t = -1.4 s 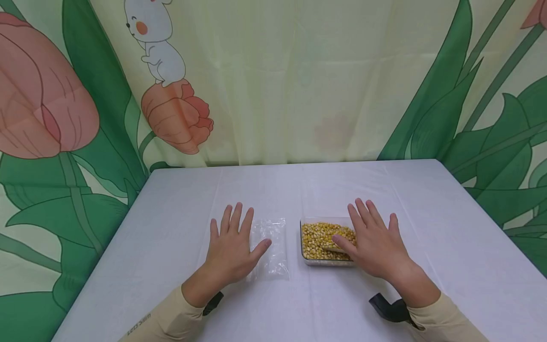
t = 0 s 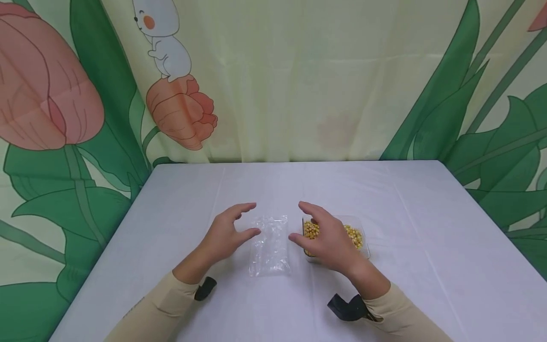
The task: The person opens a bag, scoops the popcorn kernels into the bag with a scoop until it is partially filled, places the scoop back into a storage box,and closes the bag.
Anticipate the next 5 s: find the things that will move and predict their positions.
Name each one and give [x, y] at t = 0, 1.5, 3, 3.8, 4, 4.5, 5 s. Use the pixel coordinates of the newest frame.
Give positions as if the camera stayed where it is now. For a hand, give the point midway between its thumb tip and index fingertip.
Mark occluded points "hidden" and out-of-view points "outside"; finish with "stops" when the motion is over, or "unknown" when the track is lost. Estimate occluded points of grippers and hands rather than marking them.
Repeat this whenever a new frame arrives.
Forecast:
clear plastic zip bag: [268, 246] [268, 246] [264, 247] [271, 226] [273, 221] stops
left hand: [260, 219] [259, 226] [257, 225] [268, 225] [271, 227] stops
right hand: [298, 221] [268, 252] [270, 250] [274, 224] [274, 219] [279, 213] [284, 210]

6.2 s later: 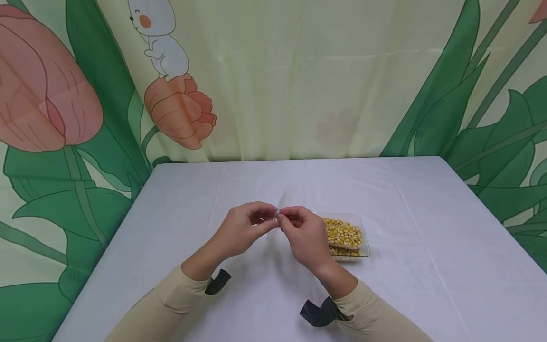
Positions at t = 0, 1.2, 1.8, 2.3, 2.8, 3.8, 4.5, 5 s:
left hand: [281, 220] [267, 220] [256, 218] [254, 220] [255, 221] [272, 224] stops
right hand: [280, 215] [285, 220] [291, 221] [296, 223] [294, 225] [290, 219] [287, 222] [284, 223]

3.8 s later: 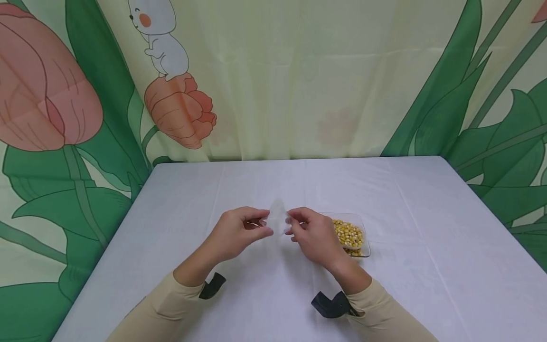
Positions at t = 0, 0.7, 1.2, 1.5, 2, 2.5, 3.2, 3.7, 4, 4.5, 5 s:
clear plastic zip bag: [276, 220] [274, 222] [275, 222] [274, 225] [273, 227] [275, 227] [281, 230] [285, 231] [285, 231] [289, 230] [293, 233]
left hand: [273, 224] [270, 224] [269, 224] [266, 221] [267, 223] [269, 224] [278, 226] [281, 225] [282, 225] [287, 225] [294, 227]
right hand: [290, 219] [287, 222] [285, 223] [288, 224] [287, 231] [296, 228] [323, 230] [341, 230] [360, 230] [382, 231] [381, 235]

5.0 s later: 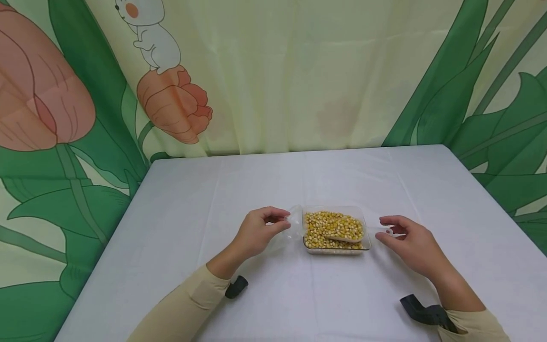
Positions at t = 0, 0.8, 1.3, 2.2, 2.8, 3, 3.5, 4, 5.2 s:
translucent plastic scoop: [348, 230] [346, 229] [346, 228] [350, 225] [356, 223] [357, 224] [359, 222] [357, 221] [327, 219]
right hand: [382, 228] [380, 230] [380, 230] [387, 222] [396, 222] [394, 223] [398, 224] [400, 223] [369, 216]

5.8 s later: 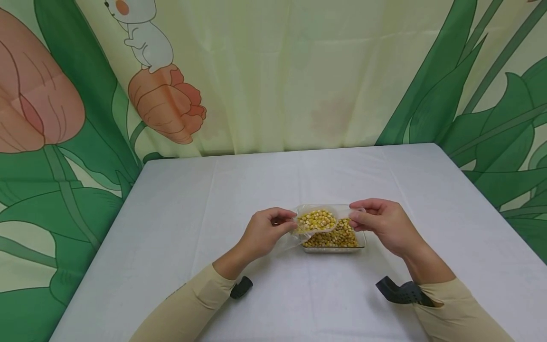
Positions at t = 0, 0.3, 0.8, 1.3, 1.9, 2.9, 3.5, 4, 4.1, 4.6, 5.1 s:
translucent plastic scoop: [320, 219] [318, 220] [317, 219] [317, 219] [315, 218] [336, 215] [360, 222] [358, 223] [357, 223] [350, 224] [343, 226]
right hand: [354, 212] [352, 212] [350, 211] [350, 211] [347, 212] [377, 208] [393, 210] [389, 212] [389, 212] [380, 217] [371, 221]

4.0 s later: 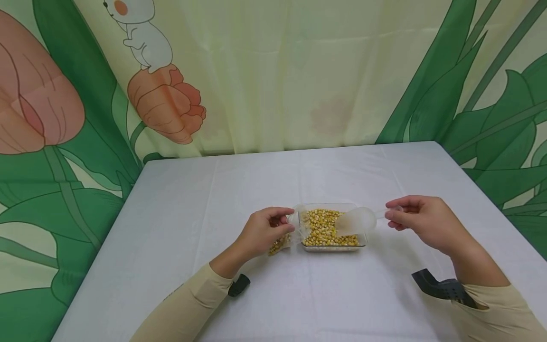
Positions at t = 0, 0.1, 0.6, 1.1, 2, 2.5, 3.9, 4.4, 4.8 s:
translucent plastic scoop: [358, 221] [358, 221] [350, 223] [343, 225] [337, 225] [339, 221] [329, 216] [319, 220] [318, 218]
right hand: [390, 210] [389, 211] [381, 216] [372, 219] [369, 219] [373, 218] [364, 211] [355, 211] [354, 208]

